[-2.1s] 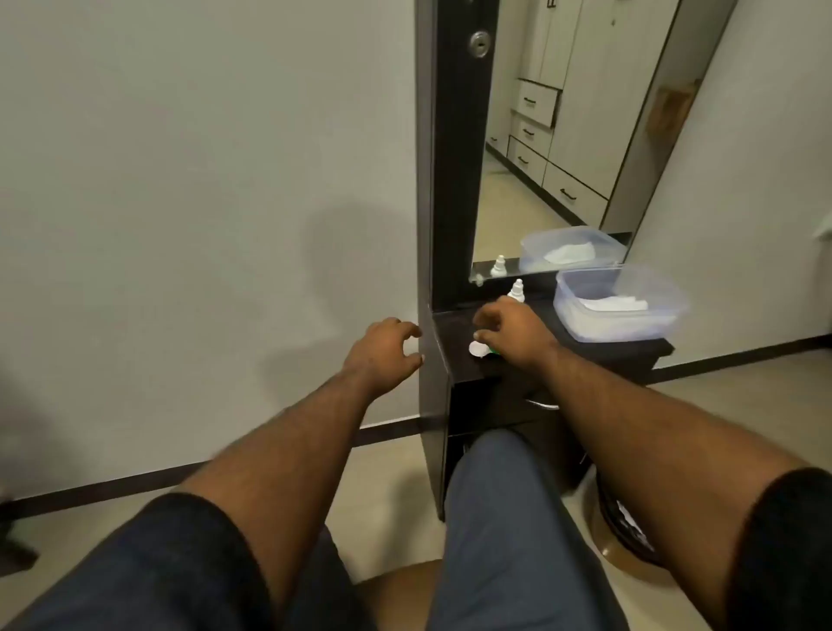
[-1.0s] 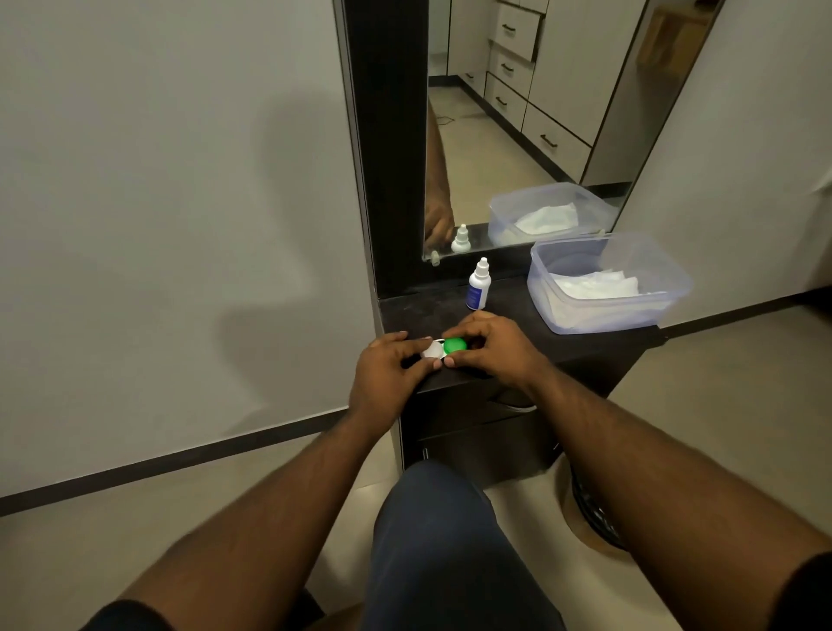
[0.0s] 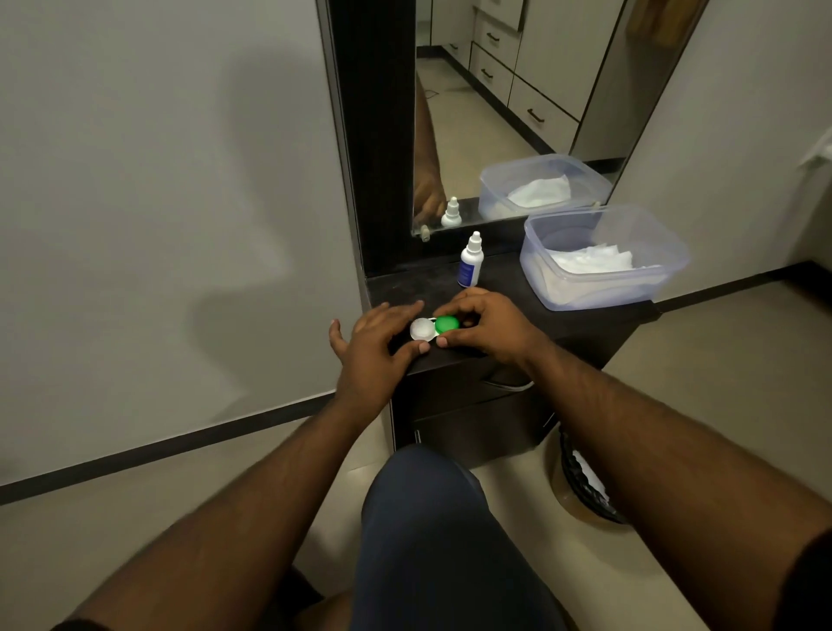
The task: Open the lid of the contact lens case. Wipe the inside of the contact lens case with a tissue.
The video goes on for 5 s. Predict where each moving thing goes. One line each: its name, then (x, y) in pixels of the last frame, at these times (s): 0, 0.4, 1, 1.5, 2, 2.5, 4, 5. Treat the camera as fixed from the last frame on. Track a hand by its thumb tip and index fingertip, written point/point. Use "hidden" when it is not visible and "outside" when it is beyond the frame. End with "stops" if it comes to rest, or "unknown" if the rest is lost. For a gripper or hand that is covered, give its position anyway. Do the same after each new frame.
white contact lens case: (434, 328) (434, 328) (434, 331) (432, 331) (434, 332) (432, 331) (433, 330) (628, 329)
clear lens case lid: (421, 329) (407, 297) (413, 309) stops
green lens case lid: (446, 324) (446, 324) (446, 325) (445, 325) (445, 326) (444, 327) (439, 301) (449, 302)
left hand: (424, 337)/(417, 299) (398, 276)/(401, 279) (438, 348)/(417, 314) (427, 341)/(416, 313) (426, 338)/(416, 312) (425, 339)/(415, 318) (425, 337)/(418, 312) (624, 346)/(612, 304)
right hand: (439, 342)/(433, 313) (439, 343)/(434, 314) (439, 343)/(432, 314) (441, 343)/(438, 305) (443, 341)/(438, 315) (441, 344)/(434, 293) (444, 285)/(444, 279) (630, 340)/(626, 311)

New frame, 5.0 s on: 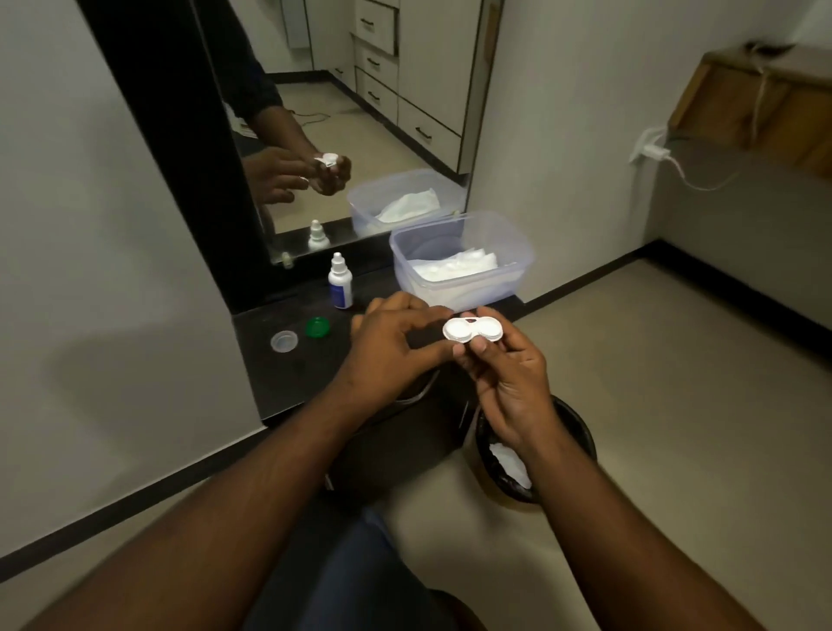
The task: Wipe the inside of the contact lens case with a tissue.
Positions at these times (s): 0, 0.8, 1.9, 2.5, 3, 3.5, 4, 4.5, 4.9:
white contact lens case: (472, 329) (596, 355) (546, 361) (540, 358) (390, 363) (374, 354) (380, 355) (382, 353) (362, 346)
white tissue: (454, 265) (454, 265) (454, 265) (454, 265) (454, 265) (454, 265) (454, 265) (436, 269) (432, 215)
left hand: (467, 346)/(457, 307) (489, 332)/(497, 303) (472, 329)/(491, 306) (489, 354)/(499, 316) (379, 336)/(381, 343) (371, 348)/(368, 353) (374, 347)/(370, 350) (376, 346)/(371, 351) (355, 342)/(358, 344)
right hand: (472, 340)/(473, 312) (587, 365)/(595, 339) (551, 371)/(549, 363) (535, 369)/(542, 342) (392, 380)/(389, 336) (397, 341)/(395, 300) (445, 269)/(436, 261) (450, 267)/(440, 262) (444, 176)/(438, 180)

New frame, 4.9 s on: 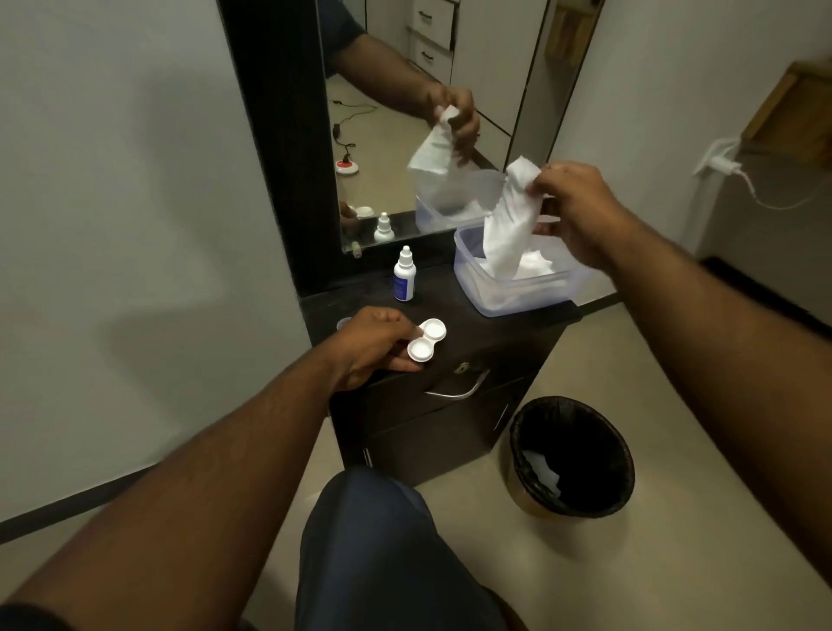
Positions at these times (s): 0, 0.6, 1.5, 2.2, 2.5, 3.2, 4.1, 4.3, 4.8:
white contact lens case: (426, 340) (401, 346) (395, 354) (392, 355) (396, 350) (399, 354) stops
white tissue: (511, 219) (440, 333) (401, 358) (420, 389) (421, 386) (406, 363) (403, 386) (408, 376) (430, 393)
left hand: (421, 335)/(423, 338) (394, 344)/(398, 345) (391, 352)/(395, 344) (390, 354)/(380, 352) (391, 349)/(392, 347) (393, 346)/(398, 350) (393, 347)/(395, 348) (394, 349)/(396, 350) (392, 355)/(391, 332)
right hand: (528, 181)/(521, 185) (448, 307)/(452, 294) (424, 387)/(400, 357) (426, 359)/(410, 353) (416, 349)/(412, 341) (418, 366)/(394, 348) (402, 374)/(385, 359) (409, 369)/(391, 354) (430, 373)/(407, 360)

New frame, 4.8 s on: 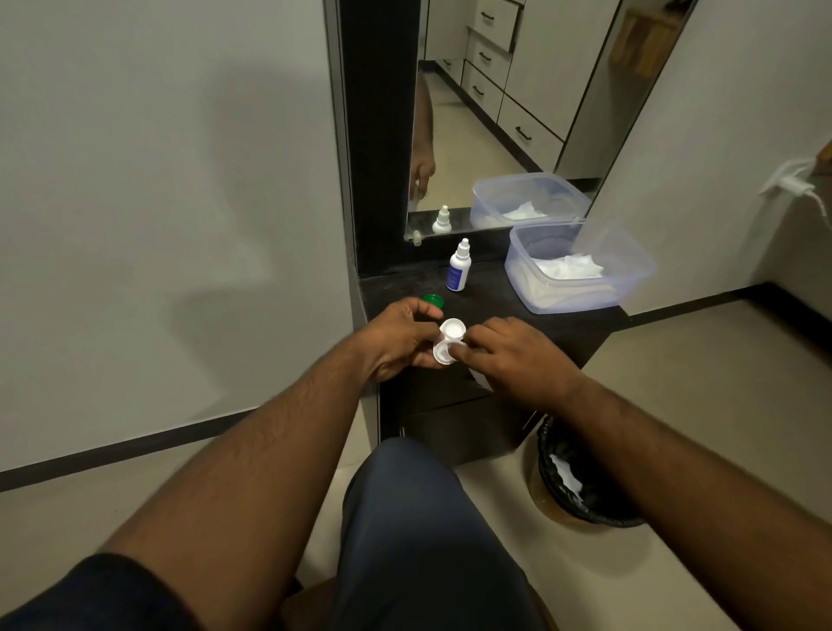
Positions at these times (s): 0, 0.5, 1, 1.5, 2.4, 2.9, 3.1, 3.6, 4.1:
white tissue: (477, 376) (465, 388) (473, 384) (462, 389) (474, 388) (489, 370) (454, 382) (456, 385) (447, 393)
left hand: (443, 337)/(442, 316) (443, 337)/(456, 324) (442, 338)/(454, 318) (439, 342)/(452, 323) (445, 346)/(457, 325) (442, 346)/(454, 325) (441, 347)/(455, 314) (439, 352)/(454, 331) (443, 351)/(454, 324)
right hand: (479, 357)/(458, 343) (466, 379)/(452, 352) (483, 345)/(466, 344) (451, 348)/(445, 335) (451, 359)/(447, 351) (485, 338)/(474, 323) (464, 343)/(454, 336) (456, 339)/(456, 338) (462, 347)/(464, 353)

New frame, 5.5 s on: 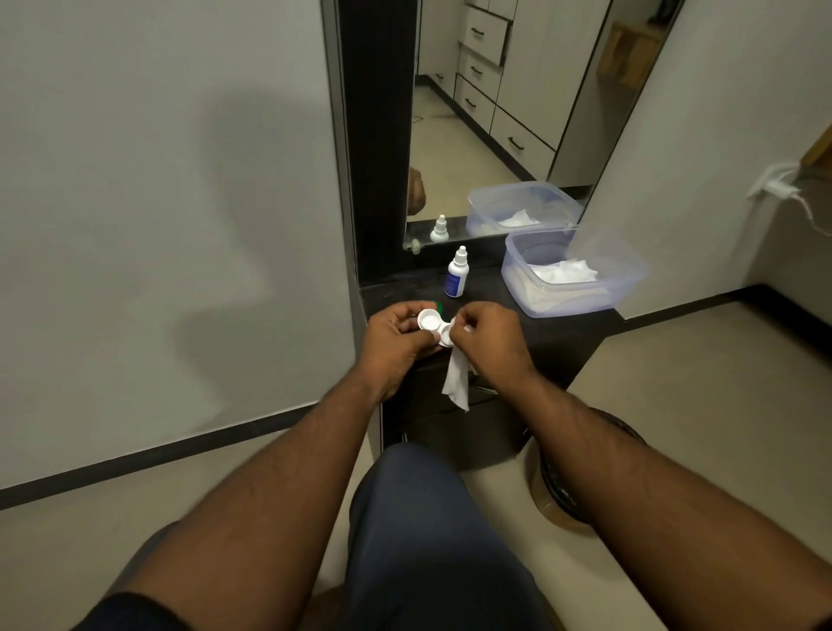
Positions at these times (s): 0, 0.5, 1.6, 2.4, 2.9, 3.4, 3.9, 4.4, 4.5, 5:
white tissue: (458, 375) (455, 372) (453, 385) (434, 383) (482, 361) (486, 348) (470, 378) (460, 377) (457, 381) (462, 364)
left hand: (439, 340)/(436, 311) (438, 344)/(435, 312) (437, 350)/(453, 329) (438, 337)/(442, 336) (439, 329)/(441, 328) (446, 330)/(450, 325) (443, 324)/(450, 316) (450, 341)/(456, 320) (448, 337)/(454, 317) (443, 330)/(452, 313)
right hand: (456, 326)/(455, 329) (464, 336)/(459, 340) (464, 374)/(466, 360) (453, 327)/(456, 334) (492, 322)/(491, 322) (486, 302)/(492, 316) (461, 350)/(461, 340) (462, 364)/(458, 351) (459, 362)/(453, 351) (457, 347)/(452, 340)

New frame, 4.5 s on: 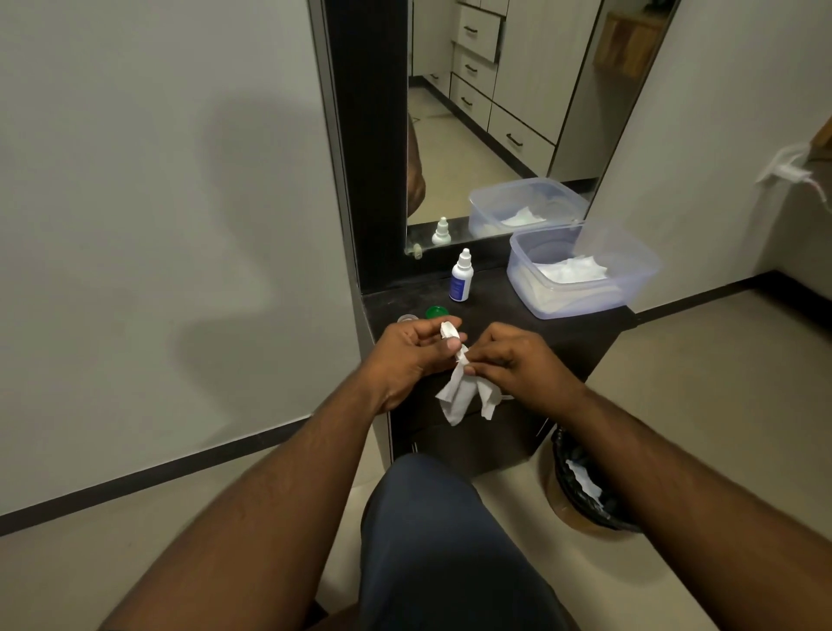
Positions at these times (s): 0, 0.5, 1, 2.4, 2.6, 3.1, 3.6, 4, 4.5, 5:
white tissue: (467, 389) (471, 372) (475, 378) (464, 361) (474, 359) (468, 358) (471, 312) (466, 326) (490, 344) (468, 374)
left hand: (455, 344)/(461, 322) (450, 337)/(458, 318) (457, 347)/(462, 319) (444, 329)/(460, 322) (449, 330)/(464, 333) (451, 342)/(463, 321) (439, 317)/(458, 330) (443, 322)/(458, 331) (437, 320)/(456, 317) (439, 327)/(457, 323)
right hand: (467, 370)/(461, 358) (465, 354)/(460, 347) (465, 356)/(464, 352) (457, 331)/(451, 321) (481, 354)/(462, 326) (473, 343)/(458, 327) (480, 328)/(457, 308) (478, 337)/(460, 319) (489, 321)/(472, 306) (466, 344)/(449, 331)

